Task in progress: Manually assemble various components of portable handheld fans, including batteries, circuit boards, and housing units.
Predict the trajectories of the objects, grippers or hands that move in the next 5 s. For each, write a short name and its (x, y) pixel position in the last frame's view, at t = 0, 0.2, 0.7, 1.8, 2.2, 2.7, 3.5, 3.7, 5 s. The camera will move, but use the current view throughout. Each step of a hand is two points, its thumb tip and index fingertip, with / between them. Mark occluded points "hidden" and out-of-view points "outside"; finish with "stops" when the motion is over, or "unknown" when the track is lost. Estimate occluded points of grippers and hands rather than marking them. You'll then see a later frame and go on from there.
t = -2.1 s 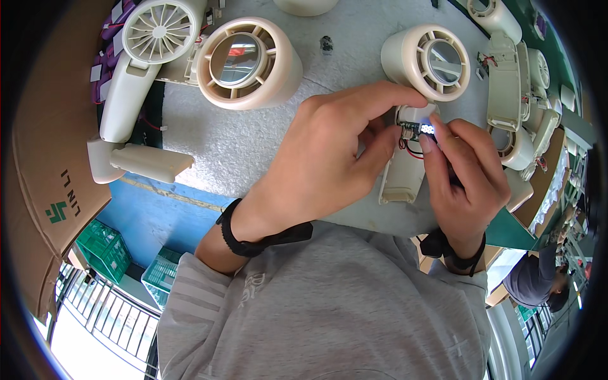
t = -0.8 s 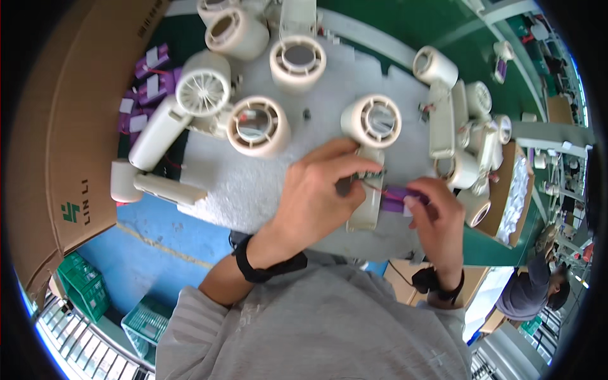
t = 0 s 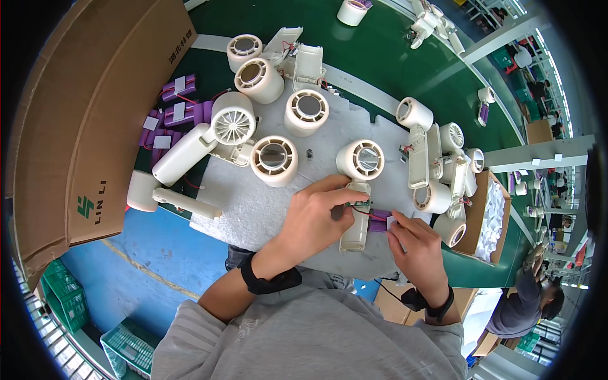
purple battery pack: (385, 221) (385, 221) (385, 222) (385, 223) (385, 223) (385, 223) (385, 223) (385, 223) (384, 256)
cream handheld fan with open handle: hidden hidden hidden hidden (449, 66) (434, 61) (189, 59) (191, 112) (191, 112)
left hand: (343, 210)/(362, 196) (345, 210)/(363, 196) (345, 211)/(363, 196) (346, 213)/(363, 199) (347, 219)/(364, 205) (351, 214)/(366, 202) (356, 211)/(371, 198) (354, 212)/(370, 198) (350, 218)/(363, 197)
right hand: (393, 234)/(395, 227) (394, 235)/(393, 227) (394, 237)/(398, 229) (493, 119)/(494, 123) (453, 84)/(450, 70) (457, 63)/(462, 60) (217, 64)/(223, 51) (265, 97)/(248, 70) (389, 286)/(373, 217)

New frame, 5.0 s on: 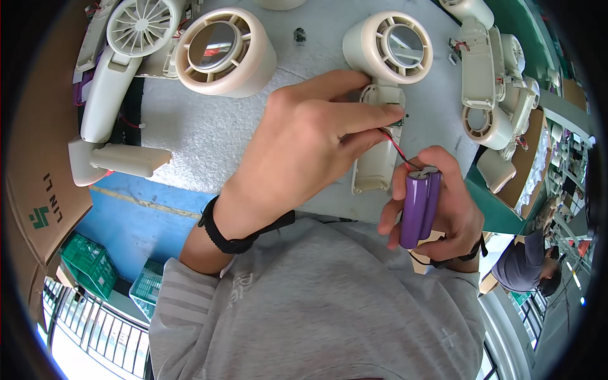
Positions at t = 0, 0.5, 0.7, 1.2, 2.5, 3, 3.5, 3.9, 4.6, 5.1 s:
purple battery pack: (420, 207) (409, 207) (394, 194) (380, 177) (378, 167) (378, 165) (376, 164) (378, 165) (377, 159) (376, 156)
left hand: (372, 139)/(395, 109) (369, 137)/(394, 110) (367, 138)/(394, 110) (366, 136)/(387, 115) (358, 173)/(387, 118) (359, 177)/(388, 120) (362, 180)/(390, 119) (361, 176)/(392, 118) (359, 172)/(391, 117) (360, 163)/(393, 114)
right hand: (419, 249)/(410, 144) (397, 228)/(404, 177) (383, 218)/(387, 165) (367, 206)/(386, 162) (375, 202)/(386, 127) (373, 208)/(403, 130) (376, 205)/(399, 129) (383, 208)/(398, 131) (380, 196)/(399, 126) (371, 198)/(393, 131)

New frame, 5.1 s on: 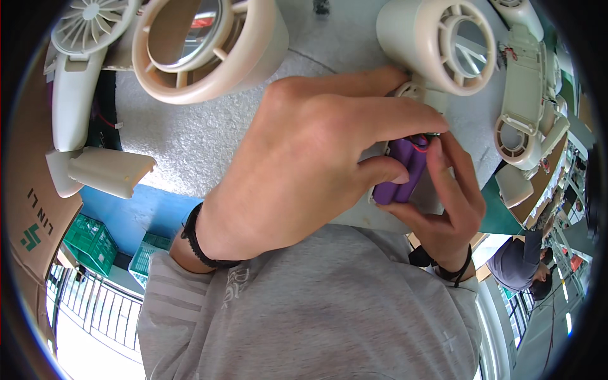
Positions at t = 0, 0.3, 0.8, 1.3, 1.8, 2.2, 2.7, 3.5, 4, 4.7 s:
cream handheld fan with open handle: (425, 96) (445, 106) (428, 114) hidden hidden hidden hidden hidden hidden hidden
purple battery pack: (402, 170) (404, 174) (398, 171) outside outside outside outside outside outside hidden
cream handheld fan with open handle: hidden hidden hidden hidden hidden hidden (483, 141) (443, 114) (441, 117) (436, 110)
purple battery pack: hidden hidden hidden hidden hidden hidden outside outside hidden (466, 165)
left hand: (380, 171)/(428, 125) (390, 173)/(428, 126) (390, 165)/(428, 124) (399, 149)/(439, 65) (409, 155)/(397, 138) (417, 150)/(402, 132) (441, 151)/(432, 95) (413, 131)/(426, 109) (408, 136)/(430, 123) (391, 137)/(414, 130)
right hand: (385, 202)/(422, 140) (381, 203)/(414, 139) (379, 192)/(406, 142) (463, 63)/(499, 3) unknown

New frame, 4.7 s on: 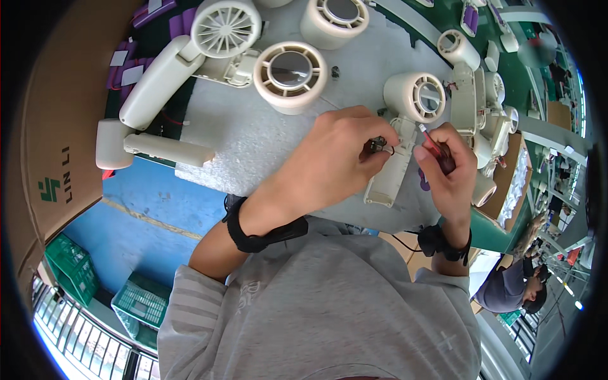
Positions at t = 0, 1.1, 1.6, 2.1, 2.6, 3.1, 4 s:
cream handheld fan with open handle: (404, 131) (398, 139) (392, 145) stops
purple battery pack: (433, 169) (416, 194) (432, 198) (434, 179) (427, 184) (423, 184) (420, 189)
left hand: (376, 153)/(390, 144) (371, 169)/(388, 157) (358, 172)/(373, 162) (375, 176)/(383, 160) (379, 170)/(382, 157) (372, 171)/(388, 154) (366, 171)/(389, 143)
right hand: (416, 146)/(427, 146) (385, 170)/(404, 176) (391, 183)/(406, 175) (390, 175)/(398, 159) (391, 170)/(396, 155) (386, 168)/(390, 155) (383, 172)/(388, 162)

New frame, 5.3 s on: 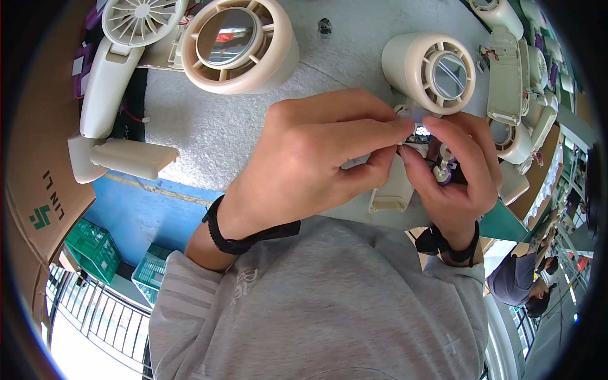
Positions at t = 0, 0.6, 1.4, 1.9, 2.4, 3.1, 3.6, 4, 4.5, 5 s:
cream handheld fan with open handle: (414, 119) (414, 117) (413, 120) (411, 119) (413, 117) (403, 114) (401, 108) (402, 107) (399, 106) (396, 104)
purple battery pack: (444, 168) (447, 168) (451, 178) (449, 176) (445, 179) (434, 155) (428, 150) stops
left hand: (376, 146)/(409, 126) (378, 142)/(410, 126) (372, 141)/(416, 116) (372, 131)/(415, 116) (373, 142)/(424, 137) (376, 145)/(411, 128) (371, 136)/(404, 122) (373, 136)/(408, 124) (372, 137)/(404, 123) (365, 133)/(400, 119)
right hand: (407, 146)/(430, 116) (406, 143)/(425, 112) (415, 145)/(427, 129) (416, 142)/(426, 122) (414, 179)/(427, 135) (442, 165)/(453, 148) (432, 169)/(438, 163) (436, 170)/(445, 166) stops

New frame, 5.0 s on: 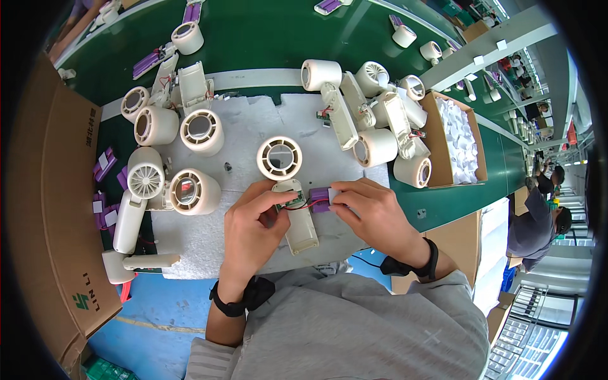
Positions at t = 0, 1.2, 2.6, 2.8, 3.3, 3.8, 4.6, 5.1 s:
purple battery pack: (325, 199) (328, 202) (308, 242) (307, 241) (307, 234) stops
right hand: (339, 209)/(342, 203) (330, 212)/(308, 184) (320, 262)/(296, 229) (318, 259)/(297, 227) (316, 253)/(307, 230) (323, 252)/(320, 236) (315, 256)/(330, 237) (318, 256)/(335, 235)

